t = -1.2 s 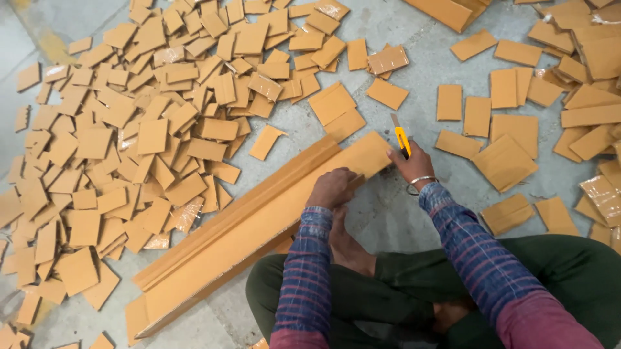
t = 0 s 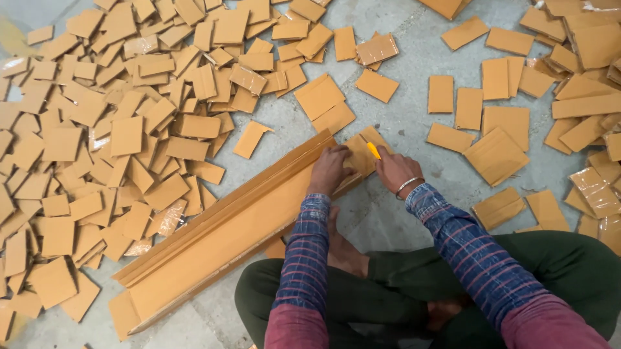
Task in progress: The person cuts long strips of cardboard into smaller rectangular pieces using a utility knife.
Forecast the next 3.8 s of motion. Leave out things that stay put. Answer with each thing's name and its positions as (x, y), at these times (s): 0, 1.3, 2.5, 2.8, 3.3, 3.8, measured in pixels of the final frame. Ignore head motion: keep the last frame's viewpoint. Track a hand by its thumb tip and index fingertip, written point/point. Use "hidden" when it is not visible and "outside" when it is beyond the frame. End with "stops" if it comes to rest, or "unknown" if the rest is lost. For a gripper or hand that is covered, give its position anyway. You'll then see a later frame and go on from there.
yellow utility knife: (374, 151) (376, 159) (365, 151) (363, 144) (393, 179) (383, 126)
long folded cardboard strip: (243, 231) (238, 227) (233, 228) stops
left hand: (355, 171)/(351, 156) (362, 176)/(353, 142) stops
right hand: (378, 162)/(381, 152) (379, 171)/(383, 162) (368, 161)/(373, 150) (366, 154)/(371, 147) (397, 190)/(399, 178) (372, 142)/(387, 137)

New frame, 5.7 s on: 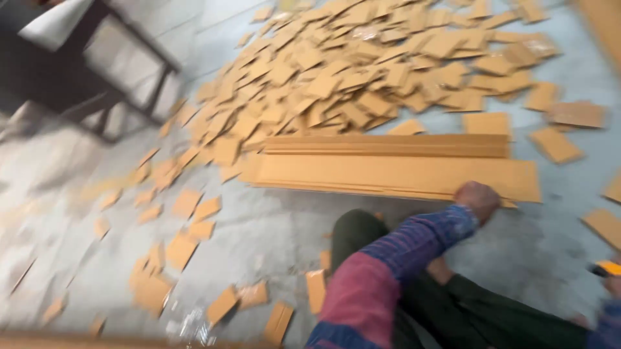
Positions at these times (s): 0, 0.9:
yellow utility knife: (607, 269) outside
long folded cardboard strip: (390, 169) (579, 73)
left hand: (486, 208)/(485, 206) (511, 195)/(522, 184)
right hand: outside (615, 254)/outside

